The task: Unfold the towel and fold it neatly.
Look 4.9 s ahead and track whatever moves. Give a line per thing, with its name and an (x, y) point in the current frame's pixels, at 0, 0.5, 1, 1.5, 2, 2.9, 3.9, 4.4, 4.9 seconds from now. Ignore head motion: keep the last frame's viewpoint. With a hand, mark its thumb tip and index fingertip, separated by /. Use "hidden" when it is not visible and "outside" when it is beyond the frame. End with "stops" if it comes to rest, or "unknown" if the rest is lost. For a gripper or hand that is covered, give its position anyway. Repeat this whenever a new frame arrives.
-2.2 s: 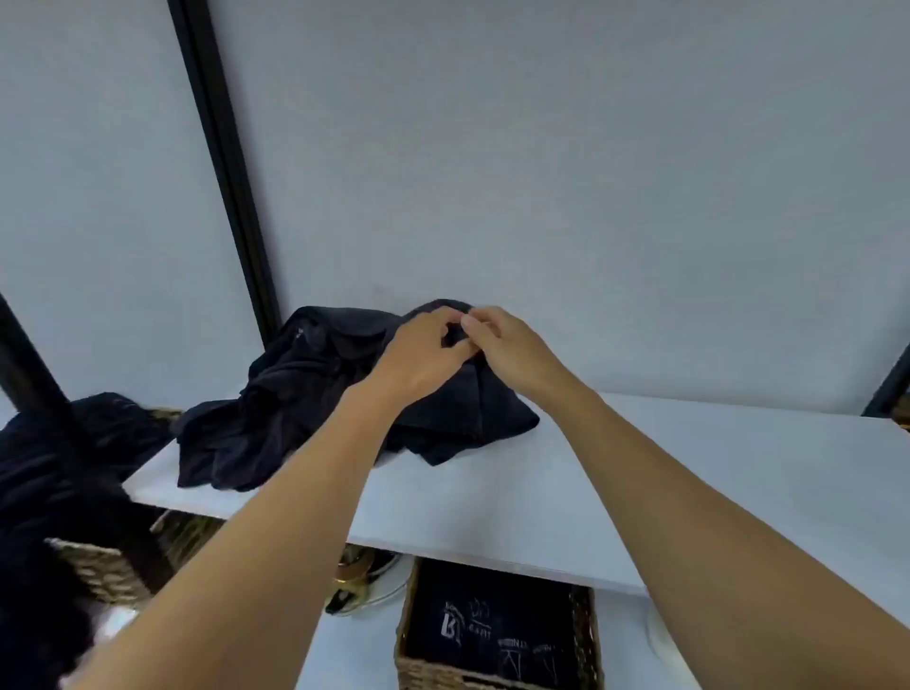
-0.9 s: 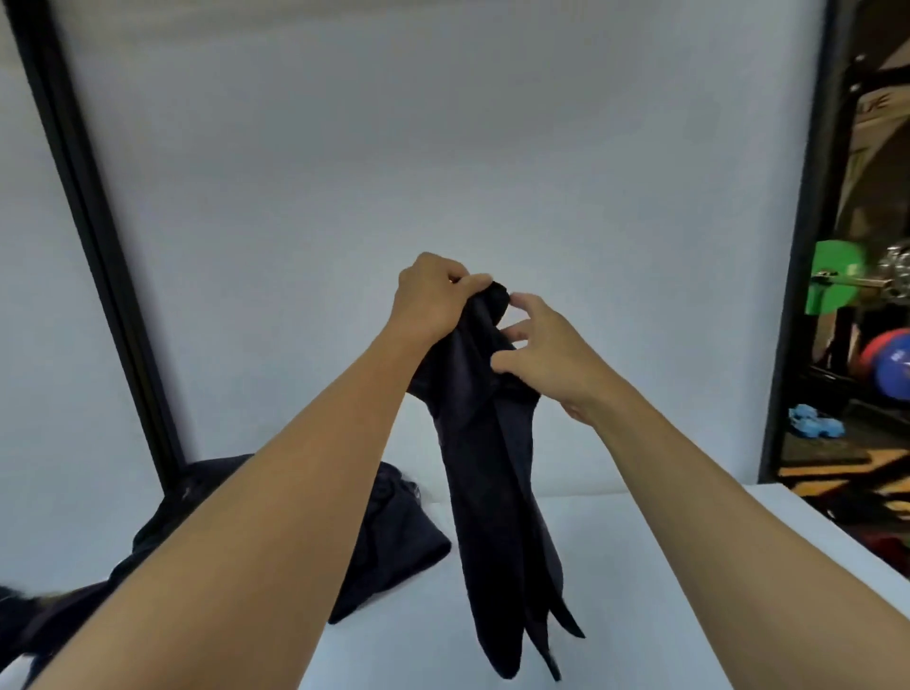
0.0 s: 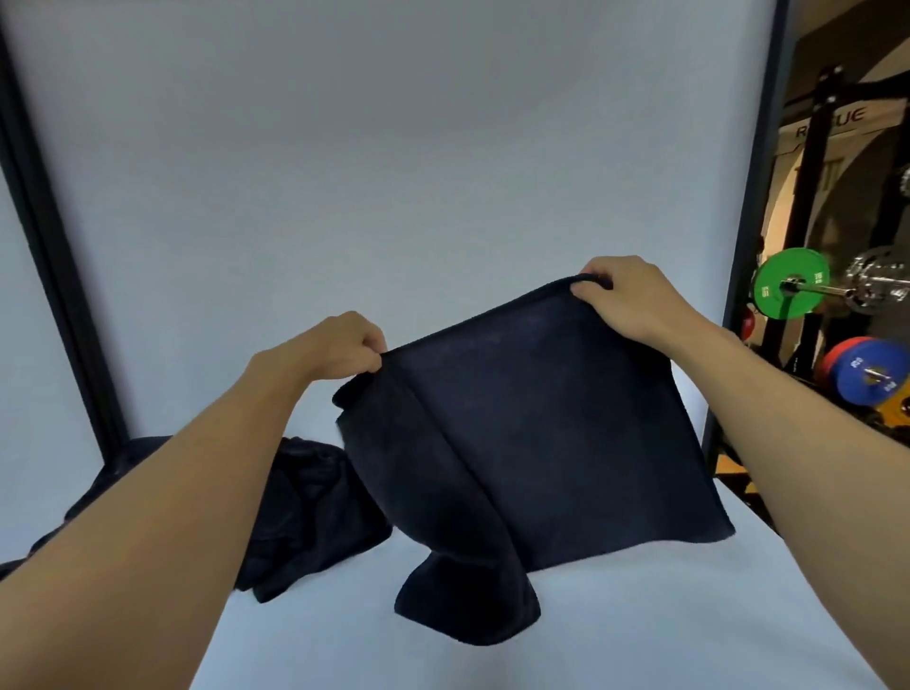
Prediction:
dark navy towel: (526, 441) (507, 451) (471, 424) (480, 438) (490, 301) (474, 678) (497, 589) (477, 569) (477, 561)
left hand: (369, 366)/(382, 369) (525, 306)/(516, 294) (439, 245)/(440, 266) (411, 301)/(405, 306) (361, 83)/(365, 77) (301, 501)/(281, 530) (424, 492)/(414, 493) (401, 473)/(399, 464) (393, 464)/(389, 461)
right hand: (579, 281)/(571, 292) (498, 281)/(510, 273) (576, 367)/(569, 367) (624, 360)/(633, 362) (640, 73)/(635, 76) (634, 521)/(633, 518) (531, 495)/(534, 485) (516, 481)/(509, 472) (538, 490)/(556, 478)

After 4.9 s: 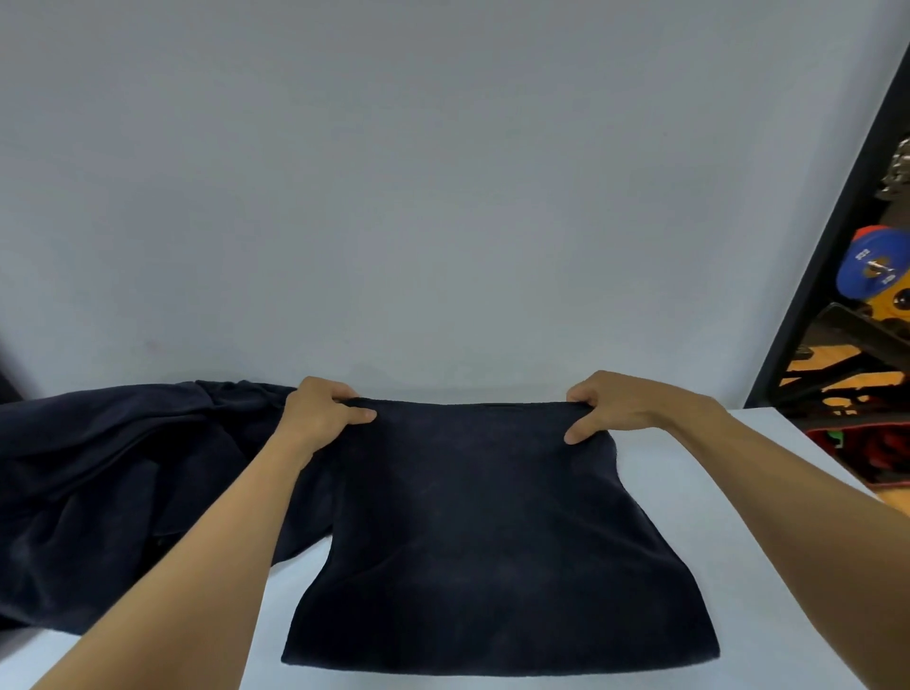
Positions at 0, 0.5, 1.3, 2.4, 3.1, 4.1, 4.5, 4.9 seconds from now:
dark navy towel: (491, 534) (508, 364) (540, 524) (558, 526) (544, 614) (532, 593) (517, 589) (520, 585)
left hand: (375, 414)/(369, 410) (354, 253)/(347, 248) (384, 466)/(385, 460) (404, 462)/(428, 455) outside (479, 643)/(486, 627) (454, 629)/(459, 611) (439, 626)/(449, 616)
right hand: (566, 441)/(591, 427) (664, 244)/(666, 246) (691, 457)/(677, 446) (634, 500)/(644, 477) (647, 676)/(641, 614) (618, 642)/(607, 600) (558, 685)/(543, 631) (584, 624)/(580, 625)

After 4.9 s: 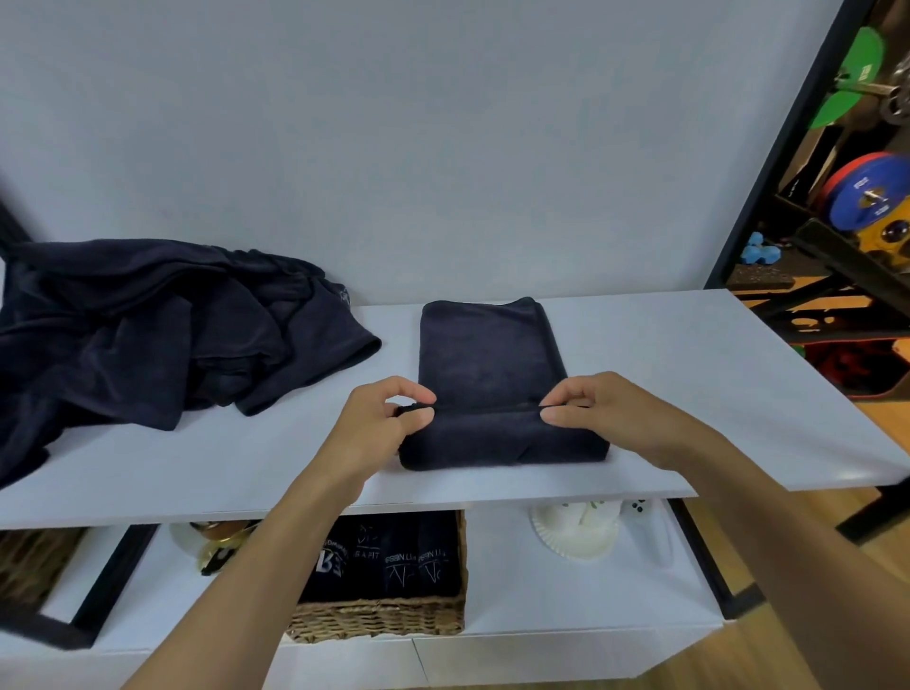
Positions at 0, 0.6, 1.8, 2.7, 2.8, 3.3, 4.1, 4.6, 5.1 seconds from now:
dark navy towel: (493, 384) (489, 386) (488, 366) (488, 342) (488, 339) (488, 317) (624, 294) (719, 305) (716, 302)
left hand: (430, 412)/(437, 404) (457, 479)/(447, 445) (446, 364)/(447, 368) (457, 327)/(460, 333) (456, 314)/(457, 322) (465, 310)/(452, 317) (592, 252)/(579, 245) (717, 256)/(696, 258) (692, 273)/(701, 266)
right hand: (541, 411)/(538, 413) (535, 459)/(529, 438) (535, 366)/(530, 366) (520, 348)/(522, 338) (522, 363)/(521, 333) (512, 292)/(512, 292) (648, 288)/(641, 294) (732, 291)/(746, 275) (727, 294)/(724, 272)

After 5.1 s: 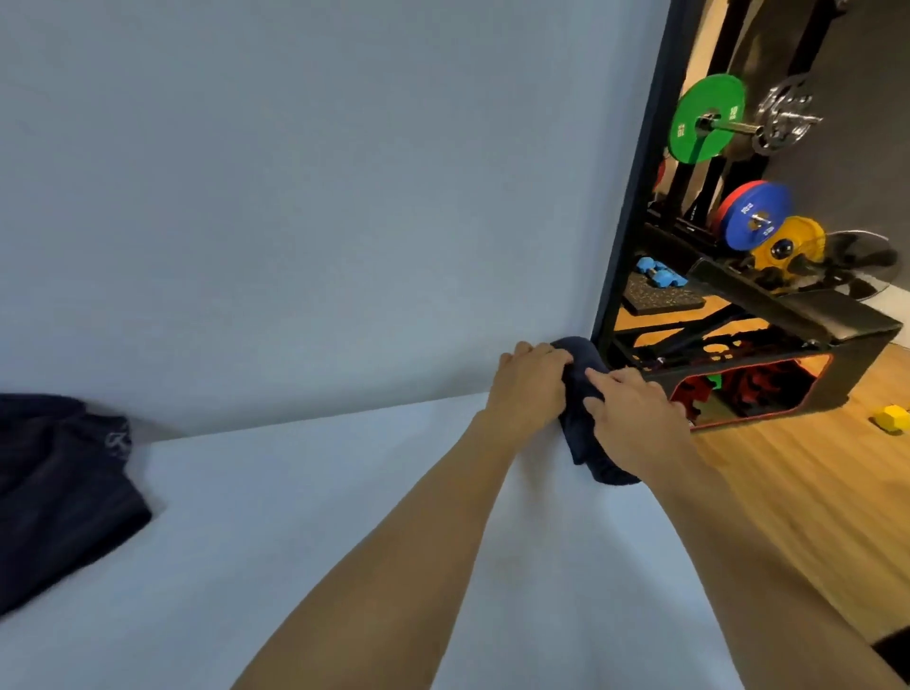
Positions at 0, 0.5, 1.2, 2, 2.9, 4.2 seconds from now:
dark navy towel with white logo: (64, 491) (64, 491) (106, 431) (80, 403) (184, 325) (279, 271)
left hand: (553, 372)/(566, 359) (126, 469)/(110, 456) outside outside outside outside
right hand: (592, 398)/(589, 367) (151, 484)/(132, 455) outside outside (136, 283)/(152, 294) outside

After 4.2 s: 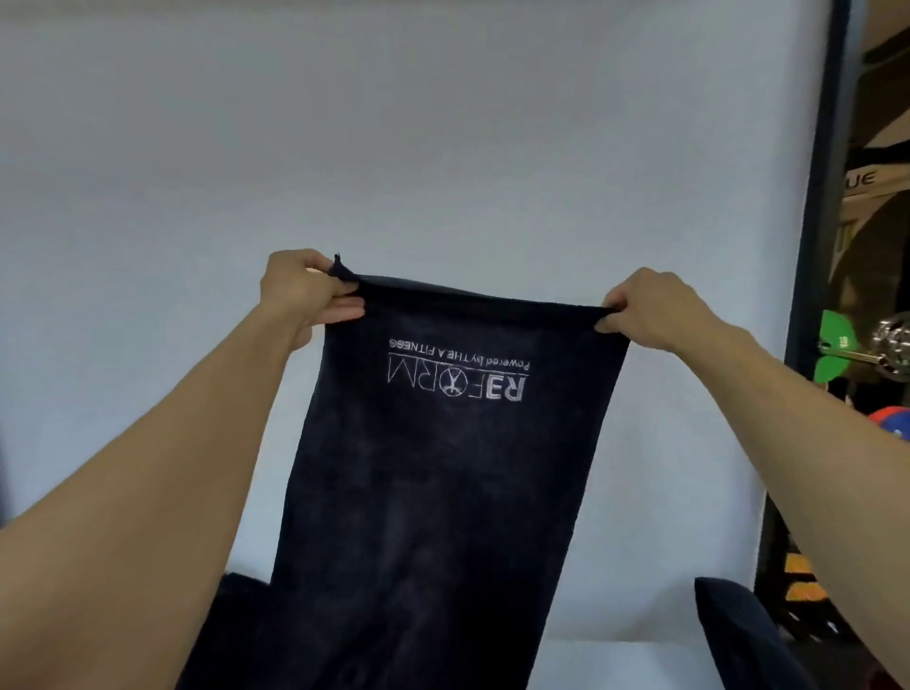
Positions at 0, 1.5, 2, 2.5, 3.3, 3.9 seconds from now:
dark navy towel with white logo: (441, 477) outside outside outside outside outside
left hand: (352, 290)/(341, 276) outside (331, 591)/(320, 587) outside outside/(276, 688) (322, 670)/(305, 672)
right hand: (601, 328)/(605, 329) outside (548, 619)/(550, 596) outside outside (564, 667)/outside

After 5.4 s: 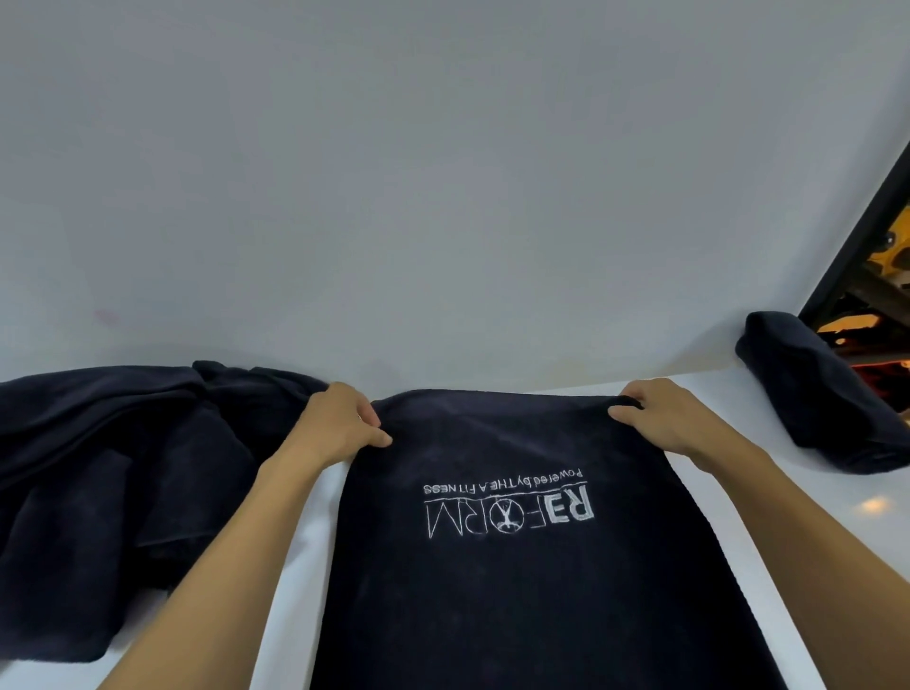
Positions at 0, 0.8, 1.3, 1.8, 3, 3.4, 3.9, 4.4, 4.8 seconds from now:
dark navy towel with white logo: (519, 541) (516, 521) (522, 495) (569, 199) (518, 488) (526, 491) (533, 556) (544, 629) (533, 598)
left hand: (387, 441)/(376, 430) (406, 392)/(388, 391) (396, 352)/(392, 337) (231, 3)/outside (373, 412)/(362, 406) (472, 517)/(441, 442) (423, 500)/(432, 480) outside (481, 682)/(497, 672)
right hand: (615, 408)/(618, 417) (611, 406)/(634, 399) (633, 328)/(627, 335) outside (627, 396)/(635, 375) (572, 425)/(568, 402) (632, 580)/(622, 511) outside/(632, 640) (626, 665)/(599, 649)

